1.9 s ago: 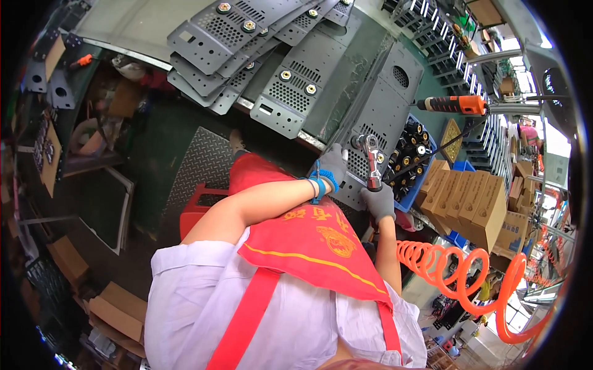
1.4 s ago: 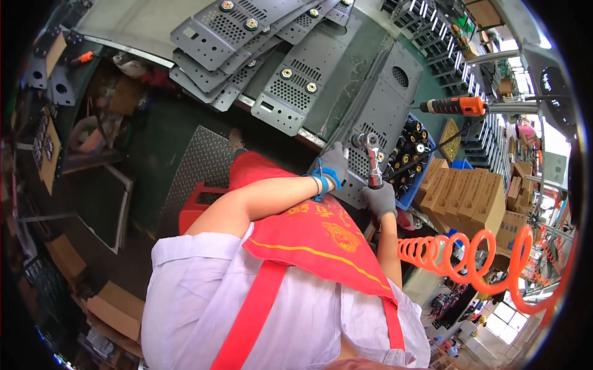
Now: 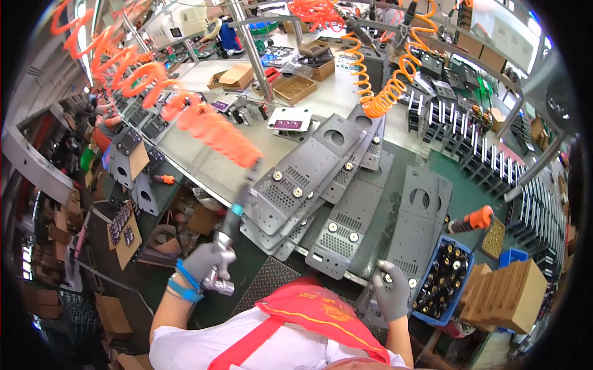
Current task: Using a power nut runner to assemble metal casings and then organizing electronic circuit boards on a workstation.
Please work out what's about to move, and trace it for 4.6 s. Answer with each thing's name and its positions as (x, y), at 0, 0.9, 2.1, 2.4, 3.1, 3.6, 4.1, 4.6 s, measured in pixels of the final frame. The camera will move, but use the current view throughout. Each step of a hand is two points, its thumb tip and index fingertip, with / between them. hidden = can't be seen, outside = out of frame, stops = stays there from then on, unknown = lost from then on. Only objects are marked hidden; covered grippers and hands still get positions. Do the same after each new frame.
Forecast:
pneumatic nut runner: (225, 242) (299, 27) hidden hidden hidden hidden hidden hidden
large purple circuit board panel: hidden hidden (114, 233) (114, 233) (114, 233) (119, 236) (100, 228) (173, 190)
large purple circuit board panel: hidden hidden (123, 218) (123, 218) (123, 218) (122, 219) (122, 212) (237, 199)
left hand: (231, 255)/(230, 259) (302, 38)/(298, 41) (141, 256)/(142, 255) (116, 250)/(116, 250) (115, 247)/(115, 251) (121, 243)/(123, 247) (104, 240)/(105, 244) (171, 196)/(174, 196)
right hand: (375, 278)/(378, 267) (348, 280)/(353, 277) (196, 245)/(196, 245) (154, 233)/(156, 233) (131, 198)/(134, 196) (130, 217)/(129, 206) (131, 215)/(132, 200) (234, 203)/(248, 212)

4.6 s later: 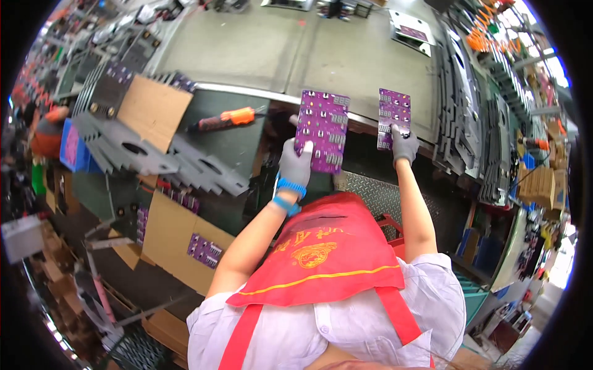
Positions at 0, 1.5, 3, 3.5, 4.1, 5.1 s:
large purple circuit board panel: (322, 130) (368, 92) (368, 92) (368, 92) (368, 92) hidden
large purple circuit board panel: (394, 119) (404, 107) stops
small purple circuit board panel: (205, 251) (204, 254) (290, 197) (224, 211) (240, 214) hidden
flat cardboard sheet: (185, 242) (188, 254) (116, 206) (116, 206) (116, 206) hidden
red plastic stool: (393, 235) (393, 235) (393, 235) (393, 235) (393, 235) (392, 254)
left hand: (308, 143)/(300, 141) (232, 273)/(229, 270) (221, 264)/(224, 258) (257, 257)/(259, 252) (331, 184)/(331, 183) (374, 150)/(369, 151)
right hand: (391, 126)/(402, 132) (209, 254)/(199, 235) (296, 190)/(287, 185) (236, 229)/(239, 211) (397, 195)/(396, 194) (397, 237)/(396, 241)

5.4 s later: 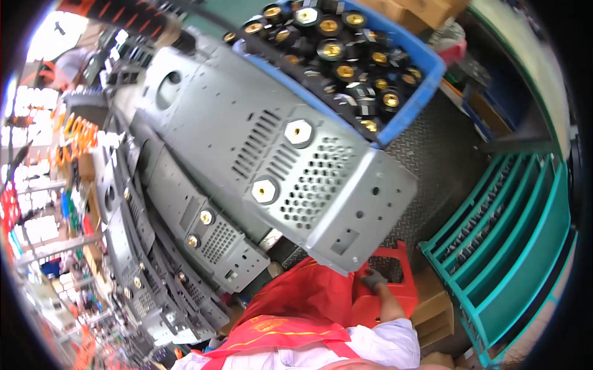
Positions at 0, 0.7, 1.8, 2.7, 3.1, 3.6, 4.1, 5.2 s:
gray perforated metal casing panel: (190, 211) (190, 211) (223, 197) (229, 199) stops
gray perforated metal casing panel: (125, 268) (125, 268) (125, 268) (125, 268) (131, 269) (97, 265) (144, 118) (220, 78)
gray perforated metal casing panel: hidden (146, 259) (146, 259) (146, 259) (169, 261) (120, 262) (259, 147) (323, 227)
left hand: (232, 309)/(232, 310) (273, 303)/(274, 296) (261, 255)/(245, 242) (141, 344)/(139, 330) (131, 290)/(140, 284) (110, 299)/(113, 287) (135, 186)/(150, 183) (177, 167)/(188, 167)
right hand: (358, 277)/(366, 270) (400, 156)/(407, 148) (409, 169)/(399, 140) (180, 292)/(178, 275) (159, 255)/(164, 238) (150, 235)/(153, 213) (319, 103)/(298, 83) (352, 86)/(338, 62)

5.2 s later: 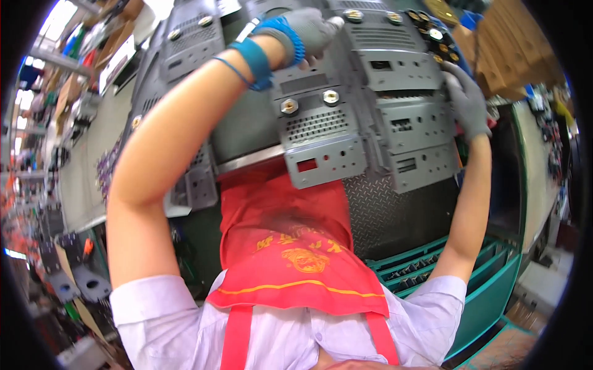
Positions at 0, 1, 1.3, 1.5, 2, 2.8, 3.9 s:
gray perforated metal casing panel: (190, 23) (185, 21) (155, 13) (140, 20) (235, 19) (283, 48) (284, 41)
gray perforated metal casing panel: hidden outside outside outside (296, 87) (309, 141) (309, 141)
gray perforated metal casing panel: (146, 109) (146, 109) (146, 109) (146, 109) (146, 109) (146, 109) (158, 107)
left hand: (333, 24)/(317, 36) (170, 51)/(167, 58) (135, 49)/(144, 55) (121, 65)/(129, 68) (210, 50)/(218, 64) (262, 74)/(253, 78) (121, 160)/(119, 146)
right hand: (449, 74)/(445, 62) (238, 0)/(248, 6) outside outside/(276, 2) (348, 91)/(345, 94) (343, 184)/(338, 180) (216, 134)/(217, 133)

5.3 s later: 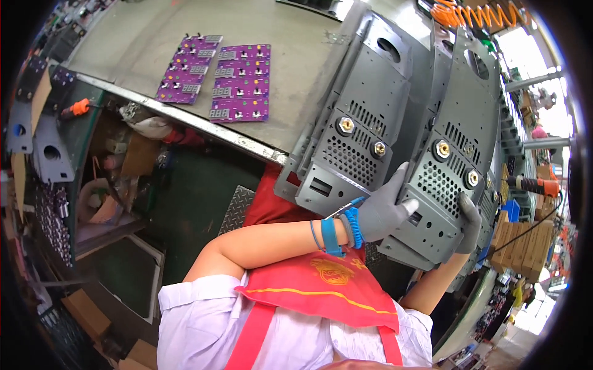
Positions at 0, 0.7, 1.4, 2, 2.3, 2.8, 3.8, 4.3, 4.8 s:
gray perforated metal casing panel: (461, 143) (413, 136) (387, 123) (404, 138) (408, 142) (409, 150) (418, 151) (404, 159) (405, 158)
gray perforated metal casing panel: (408, 252) (384, 242) (352, 238) (369, 245) (373, 246) (373, 246) (373, 246) (376, 228) (379, 223)
left hand: (413, 203)/(405, 167) (374, 190)/(364, 168) (355, 188)/(356, 172) (363, 200)/(359, 176) (314, 199)/(327, 200) (288, 160)/(285, 150) (290, 234)/(291, 229) (364, 227)/(372, 222) (352, 264)/(354, 249)
right hand: (464, 197)/(452, 182) (427, 183)/(423, 164) (421, 134)/(424, 118) (424, 135)/(438, 126) (432, 146)/(442, 129) (430, 161)/(433, 138) (412, 216)/(409, 192) (400, 209)/(400, 173) (430, 198)/(430, 179)

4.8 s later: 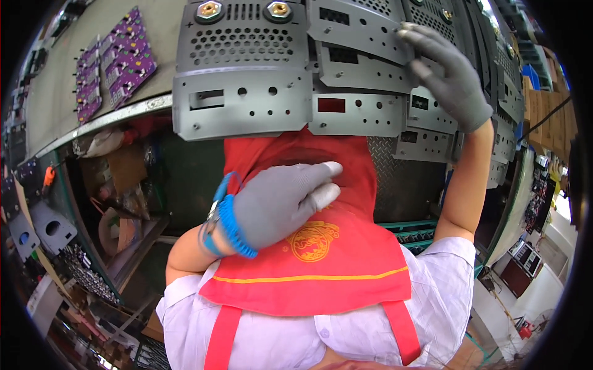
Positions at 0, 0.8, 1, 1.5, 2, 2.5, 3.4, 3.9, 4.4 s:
gray perforated metal casing panel: (361, 18) (355, 2) outside stops
gray perforated metal casing panel: (244, 11) (244, 11) (244, 11) outside outside outside outside stops
gray perforated metal casing panel: hidden hidden hidden (228, 124) (237, 123) (253, 106) (248, 107) stops
left hand: (333, 188)/(335, 164) (333, 100)/(348, 75) (215, 80)/(203, 54) (172, 95)/(178, 84) (190, 90)/(196, 72) (223, 124)/(203, 118) (320, 259)/(345, 257) (220, 159)/(215, 149) (209, 216)/(213, 209)
right hand: (422, 59)/(409, 31) (418, 45)/(404, 34) (375, 54)/(365, 31) (292, 93)/(269, 38) (269, 87)/(229, 32) (268, 59)/(221, 22) (238, 209)/(225, 212) (261, 149)/(256, 155) (281, 106)/(279, 112)

